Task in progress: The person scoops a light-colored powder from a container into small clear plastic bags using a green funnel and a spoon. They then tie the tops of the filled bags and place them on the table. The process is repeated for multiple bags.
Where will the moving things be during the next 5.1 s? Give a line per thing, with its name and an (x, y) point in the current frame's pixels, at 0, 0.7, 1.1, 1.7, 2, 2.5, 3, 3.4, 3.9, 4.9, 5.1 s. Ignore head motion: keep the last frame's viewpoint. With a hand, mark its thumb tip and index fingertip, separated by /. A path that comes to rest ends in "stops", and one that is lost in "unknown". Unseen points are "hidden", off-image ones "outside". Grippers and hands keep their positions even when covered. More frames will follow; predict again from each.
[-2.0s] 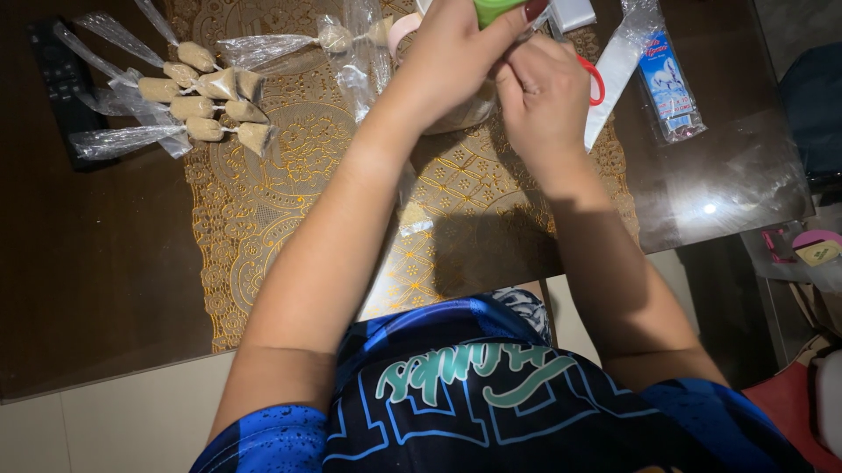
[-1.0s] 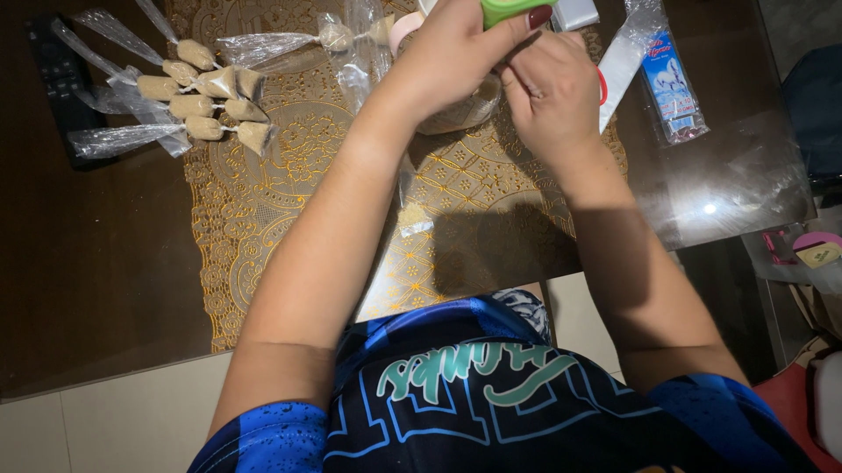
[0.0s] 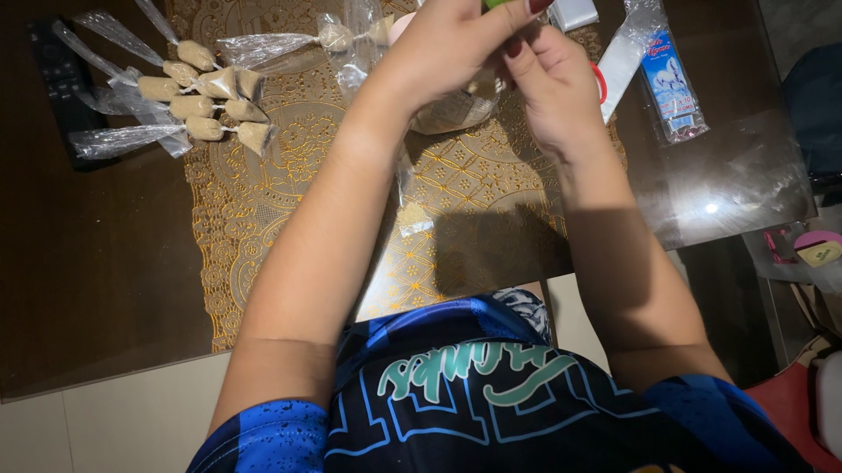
green funnel: (497, 4) (513, 4) (516, 6) (509, 2) (505, 1) outside (522, 22) (531, 30) (505, 62) (459, 76) (442, 87)
wide open clear bag of powder: (455, 110) (455, 110) (455, 110) (455, 110) (455, 110) (455, 110) (455, 110) (455, 110) (463, 113) (436, 107) (450, 121)
left hand: (528, 2)/(520, 21) (536, 10)/(525, 33) (537, 21)/(530, 28) outside/(520, 11) outside/(515, 13) (512, 16)/(523, 9) (519, 69)/outside (437, 87)/(444, 35) (447, 108)/(442, 84) (433, 115)/(420, 74) (434, 114)/(420, 71)
right hand: (509, 44)/(488, 41) (515, 41)/(500, 29) (517, 44)/(498, 25) (495, 56)/(490, 34) (494, 55)/(494, 39) (513, 65)/(518, 44) (522, 77)/outside (515, 77)/(538, 8) (504, 101)/(506, 43) (465, 108)/(465, 54) (471, 98)/(468, 72)

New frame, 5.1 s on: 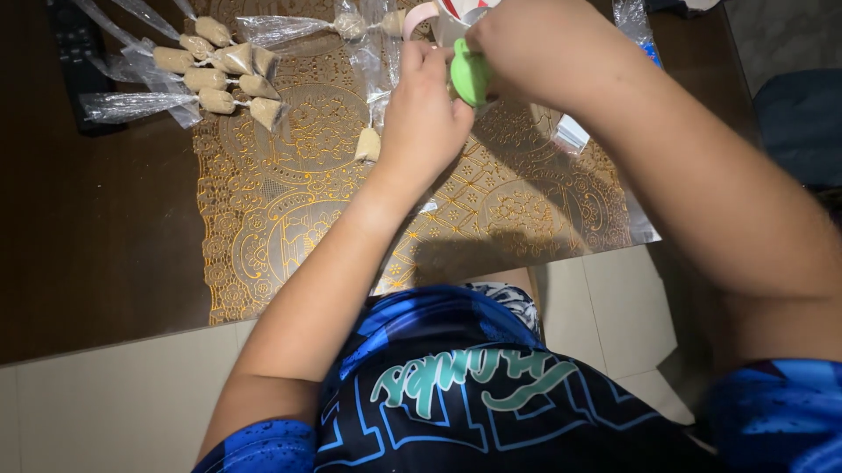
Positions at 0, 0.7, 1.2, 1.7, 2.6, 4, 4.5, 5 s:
green funnel: (468, 74) (474, 78) (480, 85) (485, 82) (489, 95) (482, 88) (488, 86) (492, 87)
left hand: (458, 101)/(447, 55) (474, 92)/(466, 53) (482, 93)/(486, 49) (488, 88)/(486, 59) (488, 66)/(478, 63) (470, 43)/(471, 44) unknown
right hand: (497, 87)/(496, 59) (489, 86)/(492, 51) (498, 77)/(496, 48) (492, 76)/(502, 52) (496, 79)/(513, 75) (486, 84)/(499, 60) (486, 79)/(499, 61) (507, 53)/(518, 40)

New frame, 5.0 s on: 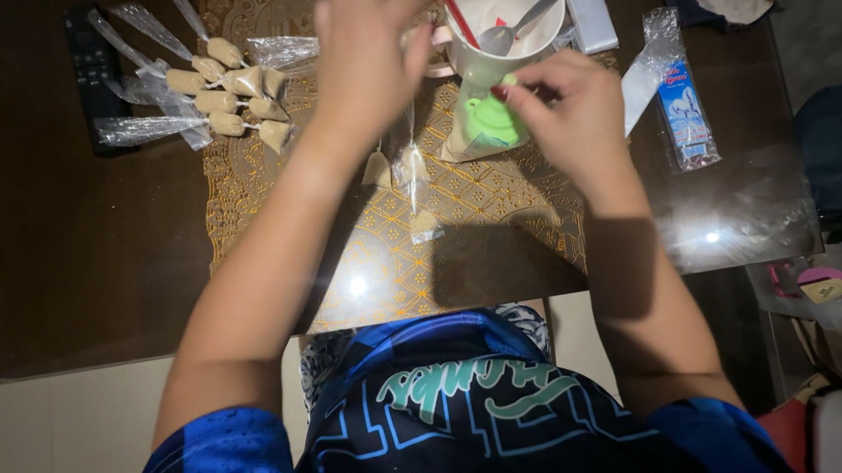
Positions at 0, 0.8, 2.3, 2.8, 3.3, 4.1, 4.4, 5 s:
green funnel: (492, 118) (502, 108) (479, 131) (462, 147) stops
narrow clear bag with a knotted powder portion: (378, 160) (378, 160) (378, 160) (378, 160) (378, 160) (369, 174) (407, 142) (439, 135)
wide open clear bag of powder: (474, 135) (472, 151) (469, 153) (463, 162) stops
left hand: (423, 38)/(422, 7) (464, 99)/(468, 71) (467, 94)/(443, 109) unknown
right hand: (504, 91)/(515, 78) (542, 48)/(537, 67) (510, 98)/(514, 87) unknown

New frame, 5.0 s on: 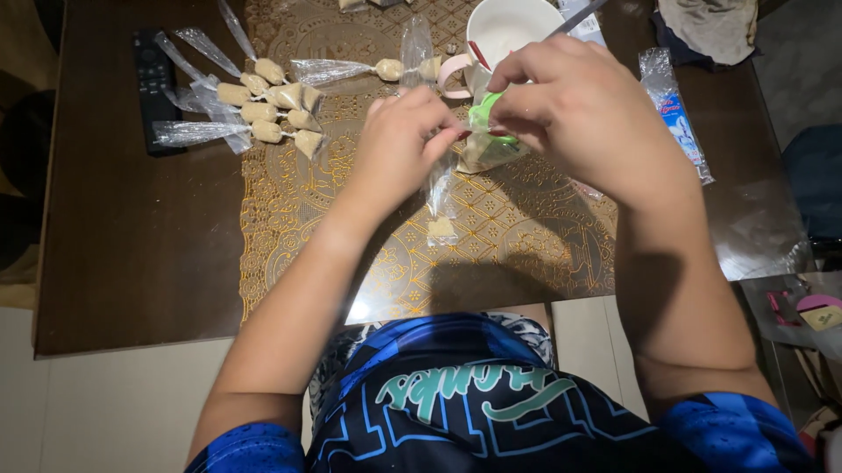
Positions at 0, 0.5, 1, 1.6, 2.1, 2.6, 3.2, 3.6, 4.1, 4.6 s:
green funnel: (489, 116) (489, 116) (489, 116) (509, 114) (505, 114) (512, 106) (535, 83) (510, 95) (483, 113) (486, 93)
narrow clear bag with a knotted powder portion: (468, 125) (477, 130) (462, 120) (462, 119) (467, 118) (465, 119) (460, 127) (461, 126) (444, 165) (443, 169)
left hand: (460, 133)/(455, 129) (467, 137)/(459, 130) (459, 133)/(451, 125) (451, 129)/(452, 119) (460, 131)/(456, 125) (459, 132)/(453, 128) (461, 136)/(454, 134) (462, 136)/(452, 136) (462, 134)/(460, 119) (456, 128)/(462, 108)
right hand: (498, 129)/(503, 116) (494, 118)/(495, 91) (532, 96)/(541, 81) (525, 100)/(537, 94) (522, 105)/(539, 96) (540, 87)/(543, 78) (564, 60)/(567, 57) (543, 75)/(545, 66) (518, 87)/(521, 80) (634, 70)/(622, 68)

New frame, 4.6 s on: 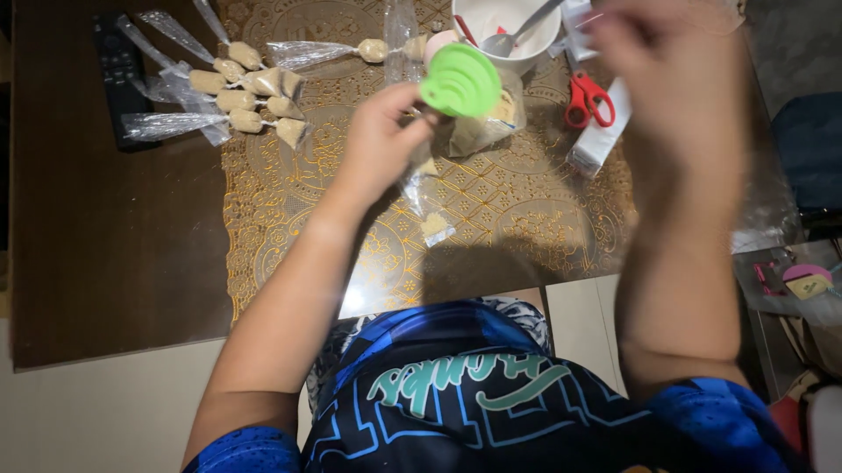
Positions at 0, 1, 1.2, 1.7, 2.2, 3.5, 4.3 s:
green funnel: (462, 81) (430, 68) (426, 62) (434, 69) (440, 101) (458, 100) (462, 90)
metal spoon: (526, 25) (526, 25) (526, 25) (526, 25) outside (588, 69) (546, 52)
left hand: (437, 118)/(442, 97) (423, 113)/(431, 97) (424, 111)/(432, 94) (425, 116)/(432, 91) (427, 137)/(438, 106) (439, 139)/(452, 108) (445, 129)/(450, 105)
right hand: (614, 53)/(602, 51) (507, 206)/(509, 163) (664, 235)/(658, 196) (702, 116)/(731, 64) outside (665, 46)/(644, 59) (584, 75)/(582, 81)

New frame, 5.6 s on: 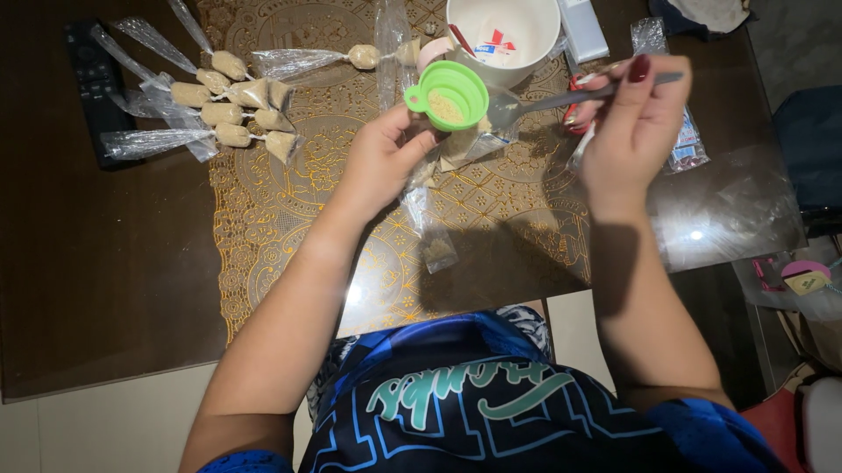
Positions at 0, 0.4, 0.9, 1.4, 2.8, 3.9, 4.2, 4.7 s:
green funnel: (450, 96) (451, 96) (451, 91) (436, 74) (436, 74) (427, 61) (429, 52) (414, 15)
metal spoon: (572, 97) (632, 67) (546, 94) (614, 79) (599, 69) (557, 28) (613, 8) (613, 8)
thin red stick: (462, 41) (462, 41) (462, 41) (462, 41) (462, 41) (462, 41) (465, 4) outside
narrow clear bag with a knotted powder portion: (424, 171) (422, 171) (423, 168) (421, 164) (420, 165) (423, 155) (419, 145) (409, 144)
left hand: (436, 136)/(444, 111) (435, 137)/(440, 107) (432, 133)/(438, 104) (419, 120)/(425, 89) (423, 118)/(429, 94) (416, 107)/(423, 82) (413, 101)/(418, 78) (400, 81)/(406, 59)
right hand: (641, 70)/(624, 81) (757, 44)/(729, 48) (602, 105)/(600, 96) (696, 60)/(681, 65) (707, 39)/(686, 44) outside (468, 32)/(475, 7) outside

